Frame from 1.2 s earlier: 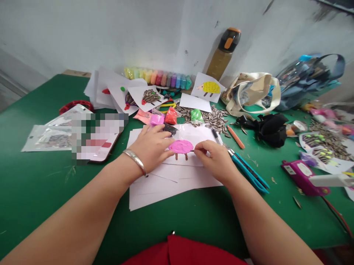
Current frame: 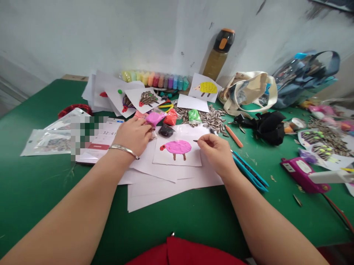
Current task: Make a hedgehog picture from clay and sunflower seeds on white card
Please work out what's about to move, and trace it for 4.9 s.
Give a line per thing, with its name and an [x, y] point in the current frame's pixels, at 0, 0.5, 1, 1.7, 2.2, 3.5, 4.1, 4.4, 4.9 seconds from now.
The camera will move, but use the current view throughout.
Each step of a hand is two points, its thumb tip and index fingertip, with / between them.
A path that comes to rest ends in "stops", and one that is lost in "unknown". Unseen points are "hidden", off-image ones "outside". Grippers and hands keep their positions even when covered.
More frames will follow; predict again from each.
white card with pink clay hedgehog: [178, 149] [178, 149] [178, 149] [189, 153] stops
brown clay packet: [150, 135] [138, 134] [142, 137] stops
sunflower seed: [195, 141] [205, 135] [193, 141] [197, 139] [198, 139] [194, 143] [193, 143] [190, 139] [190, 140]
left hand: [153, 131]/[154, 130] [164, 144]/[162, 149] [160, 144]/[165, 146] [166, 149]/[170, 153] [168, 149]/[176, 146] [172, 148]/[166, 153] [164, 146]/[164, 149] [168, 147]/[166, 151] [170, 150]/[170, 152]
right hand: [200, 142]/[199, 145] [209, 135]/[211, 138] [198, 142]/[198, 144] [201, 139]/[201, 141] [200, 142]/[200, 142] [197, 145]/[193, 143] [196, 145]/[192, 142] [194, 141]/[190, 139] [194, 141]/[190, 140]

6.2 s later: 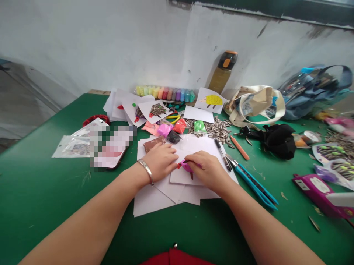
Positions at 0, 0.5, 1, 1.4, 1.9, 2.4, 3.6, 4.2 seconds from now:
left hand: [179, 164]/[173, 165] [178, 173]/[175, 165] stops
right hand: [189, 162]/[183, 164] [188, 162]/[184, 165] [187, 161]/[183, 163] [186, 161]/[182, 163] [186, 161]/[180, 164] [187, 161]/[180, 163] [228, 144]/[220, 142] [231, 141]/[224, 139]

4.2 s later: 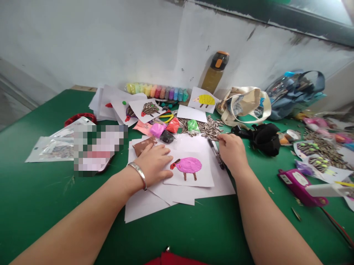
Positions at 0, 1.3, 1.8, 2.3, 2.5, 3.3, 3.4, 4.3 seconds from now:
sunflower seed: [217, 138] [177, 164] [176, 164] [177, 165] [177, 164] [181, 165] stops
right hand: [223, 140]/[217, 138] [183, 163]/[177, 167] [183, 164]/[178, 170] [182, 165]/[176, 168] [181, 165]/[176, 168] [187, 162]/[184, 166] [190, 159]/[187, 163] [193, 136]/[192, 140]

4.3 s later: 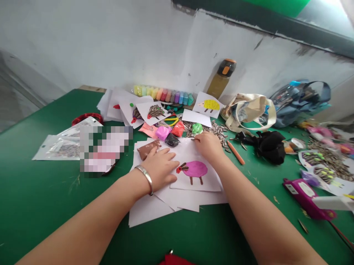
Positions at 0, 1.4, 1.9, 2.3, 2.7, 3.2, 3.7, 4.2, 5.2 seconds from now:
sunflower seed: [193, 139] [190, 164] [189, 166] [188, 166] [189, 165] [189, 165] [189, 165] [189, 165] hidden
sunflower seed: hidden hidden hidden hidden hidden hidden [205, 138] [200, 161] [189, 165]
right hand: [198, 140]/[196, 144] [196, 163]/[189, 164] [193, 162]/[188, 166] [192, 164]/[187, 165] [196, 162]/[193, 167] [209, 156]/[204, 159] [212, 141]/[208, 143] [205, 157]/[199, 156] [192, 165]/[190, 171]

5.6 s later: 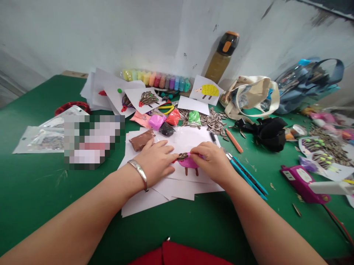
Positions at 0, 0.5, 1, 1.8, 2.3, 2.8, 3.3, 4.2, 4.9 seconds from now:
sunflower seed: hidden hidden [227, 132] [189, 157] [186, 155] [182, 158] stops
left hand: [173, 167]/[177, 159] [173, 167]/[176, 160] [172, 166]/[175, 159] [172, 166]/[173, 161] [173, 166]/[175, 159] [174, 167]/[174, 161] [174, 168]/[174, 162] [174, 167]/[176, 160] [176, 172]/[174, 167]
right hand: [192, 154]/[188, 157] [190, 156]/[189, 162] [230, 134]/[224, 136] [195, 157]/[189, 158] [190, 157]/[185, 159] [187, 161]/[184, 167] [185, 162]/[186, 170] [187, 162]/[188, 167] [186, 162]/[188, 168]

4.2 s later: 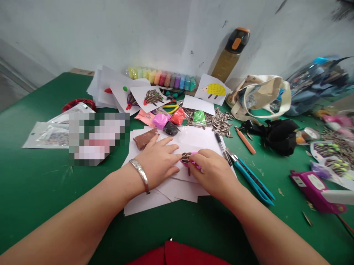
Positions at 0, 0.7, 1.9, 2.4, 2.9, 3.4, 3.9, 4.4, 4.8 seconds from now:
sunflower seed: hidden hidden hidden hidden [226, 130] [195, 157] [188, 158] stops
right hand: [191, 162]/[192, 167] [190, 162]/[192, 169] [226, 138]/[219, 137] [226, 138]/[221, 137] [231, 133]/[224, 130] [198, 158]/[194, 161] [192, 158]/[188, 162] [190, 158]/[188, 164] [196, 158]/[194, 163]

